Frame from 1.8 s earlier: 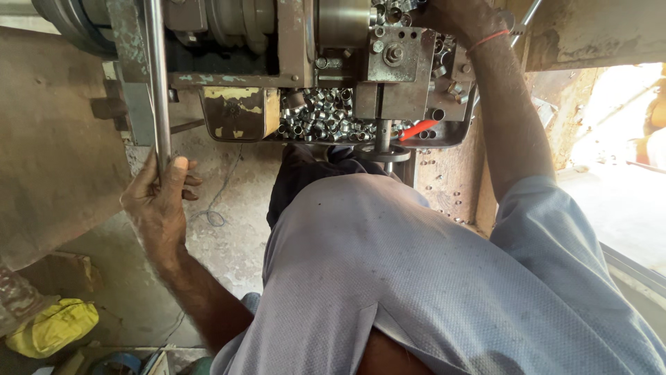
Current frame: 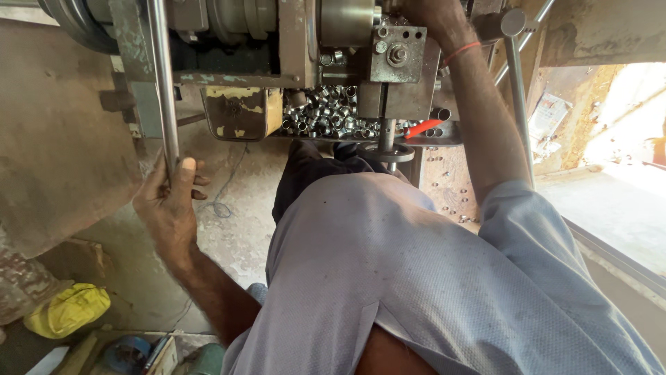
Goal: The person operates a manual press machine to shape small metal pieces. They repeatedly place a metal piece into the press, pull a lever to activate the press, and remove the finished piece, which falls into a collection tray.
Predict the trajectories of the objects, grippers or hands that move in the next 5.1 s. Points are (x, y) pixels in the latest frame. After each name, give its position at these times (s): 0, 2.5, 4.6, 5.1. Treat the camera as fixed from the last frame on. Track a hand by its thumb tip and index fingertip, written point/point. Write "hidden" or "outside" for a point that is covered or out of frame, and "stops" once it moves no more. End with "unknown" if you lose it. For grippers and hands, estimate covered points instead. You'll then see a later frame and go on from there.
long chrome lever with ball knob: (163, 78) (158, 58) (152, 79) (163, 109)
left hand: (190, 160)/(170, 141) (181, 163)/(169, 147) (174, 171)/(168, 160) (181, 172)/(170, 155)

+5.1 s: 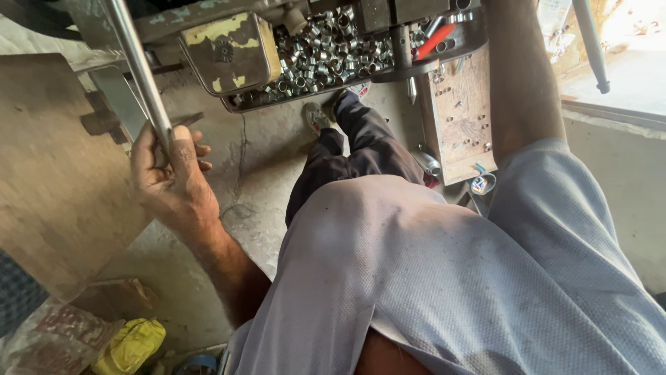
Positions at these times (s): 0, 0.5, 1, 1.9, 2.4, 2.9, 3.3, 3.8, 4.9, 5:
long chrome lever with ball knob: (135, 57) (127, 33) (102, 3) outside (139, 29) (159, 70) (151, 88) (165, 81) (133, 47) (131, 43)
left hand: (179, 130)/(163, 115) (171, 135)/(155, 121) (147, 129)/(140, 127) (164, 119)/(151, 113) (176, 131)/(164, 126) (189, 132)/(176, 126) (180, 139)/(165, 135) (189, 136)/(173, 132) (162, 134)/(145, 131) (163, 130)/(147, 127)

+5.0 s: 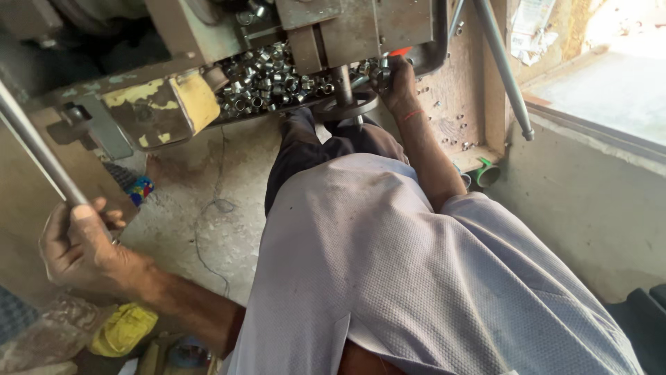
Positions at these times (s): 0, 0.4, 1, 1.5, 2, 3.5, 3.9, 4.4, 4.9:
long chrome lever with ball knob: (26, 133) (52, 155) (64, 144) stops
handful of small shiny metal rings: hidden hidden (265, 25) (280, 80) (281, 78) hidden (262, 41) (280, 88) (279, 75)
left hand: (84, 208)/(69, 202) (75, 237)/(72, 228) (240, 141)/(252, 139) (273, 71)/(296, 68) (263, 60)/(287, 56) (254, 59)/(276, 50) (253, 67)/(271, 57) (255, 58)/(269, 54) (258, 51)/(267, 49)
right hand: (393, 57)/(385, 58) (390, 63)/(386, 59) (297, 82)/(279, 62) (276, 44)/(273, 27) (276, 52)/(274, 30) (283, 68)/(269, 29) (276, 76)/(269, 50) (286, 62)/(272, 39) (282, 62)/(280, 37)

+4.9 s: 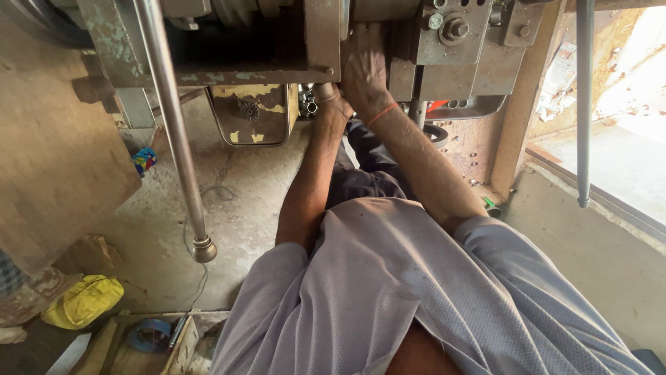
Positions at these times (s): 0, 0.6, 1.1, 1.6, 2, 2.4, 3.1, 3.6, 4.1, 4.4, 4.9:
grey feed lever: (584, 99) (584, 99) (584, 99) (584, 99) (584, 99) (538, 101) (481, 103) (483, 100) (485, 97) (486, 95) (575, 138)
handful of small shiny metal rings: (351, 83) (363, 67) (337, 101) (302, 100) hidden hidden hidden hidden hidden hidden hidden
left hand: (330, 53)/(337, 53) (331, 66)/(331, 62) (313, 72)/(324, 64) (268, 95)/(282, 71) (272, 89)/(275, 72) (266, 150)/(263, 146) (324, 169)/(327, 174) outside outside outside (344, 174)/(348, 176)
right hand: (345, 69)/(350, 44) (344, 95)/(344, 70) (347, 95)/(345, 88) (320, 114)/(304, 107) (352, 136)/(342, 133) (508, 143)/(511, 151) (484, 140)/(487, 158) (458, 135)/(461, 141) (472, 156)/(476, 157) (487, 141)/(495, 140) (561, 146)/(600, 138)

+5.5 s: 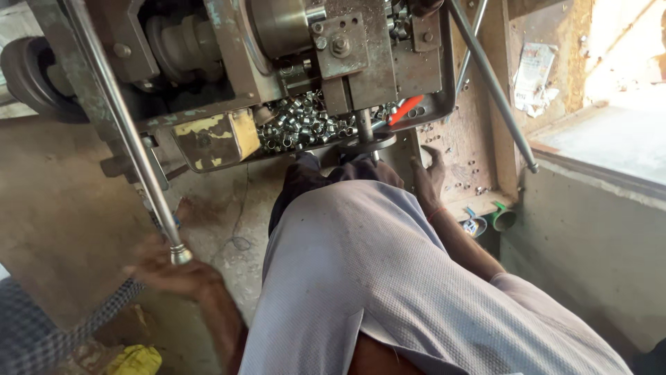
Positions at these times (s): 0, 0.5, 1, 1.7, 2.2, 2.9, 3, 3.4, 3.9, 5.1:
long chrome lever with ball knob: (125, 125) (148, 90) (151, 104) (111, 127) (99, 127) (90, 128) stops
metal handwheel: (368, 144) (368, 144) (387, 144) (388, 135) (385, 131) (373, 107) (370, 107) (370, 111) (362, 89) (361, 99)
left hand: (135, 267)/(143, 244) (219, 215)/(183, 196) (145, 225)/(125, 217) (58, 275)/(41, 266) (29, 276)/(15, 276) (24, 259)/(7, 269) (24, 259)/(7, 268) (24, 265)/(6, 262) (28, 258)/(7, 263) (28, 259)/(8, 260)
right hand: (414, 162)/(422, 151) (384, 203)/(381, 201) (374, 151)/(388, 136) (370, 156)/(377, 143) (364, 151)/(374, 142) (350, 154)/(351, 148) (366, 161)/(364, 158) (383, 148)/(379, 141) (402, 135)/(380, 153) (432, 129)/(403, 156)

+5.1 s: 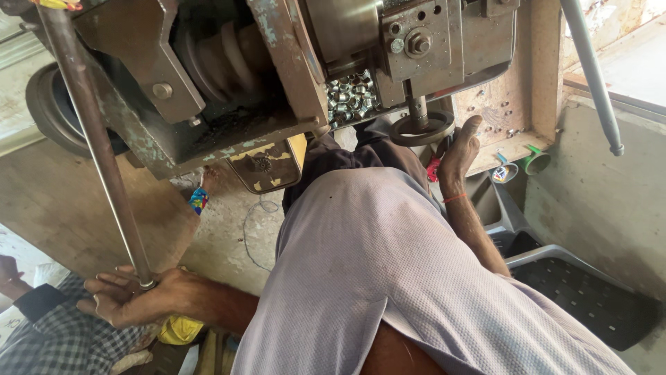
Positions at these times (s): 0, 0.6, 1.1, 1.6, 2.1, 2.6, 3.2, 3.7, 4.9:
long chrome lever with ball knob: (99, 146) (96, 143) (112, 142) (94, 143) stops
left hand: (99, 307)/(78, 305) (92, 305)/(74, 303) (115, 297)/(103, 285) (88, 310)/(72, 305) stops
right hand: (480, 122)/(443, 145) (438, 145)/(432, 143) (429, 135)/(426, 128) (426, 132)/(425, 131) (455, 126)/(426, 131) (476, 117)/(447, 146) (437, 134)/(429, 140) (403, 140)/(399, 138) (473, 115)/(444, 144)

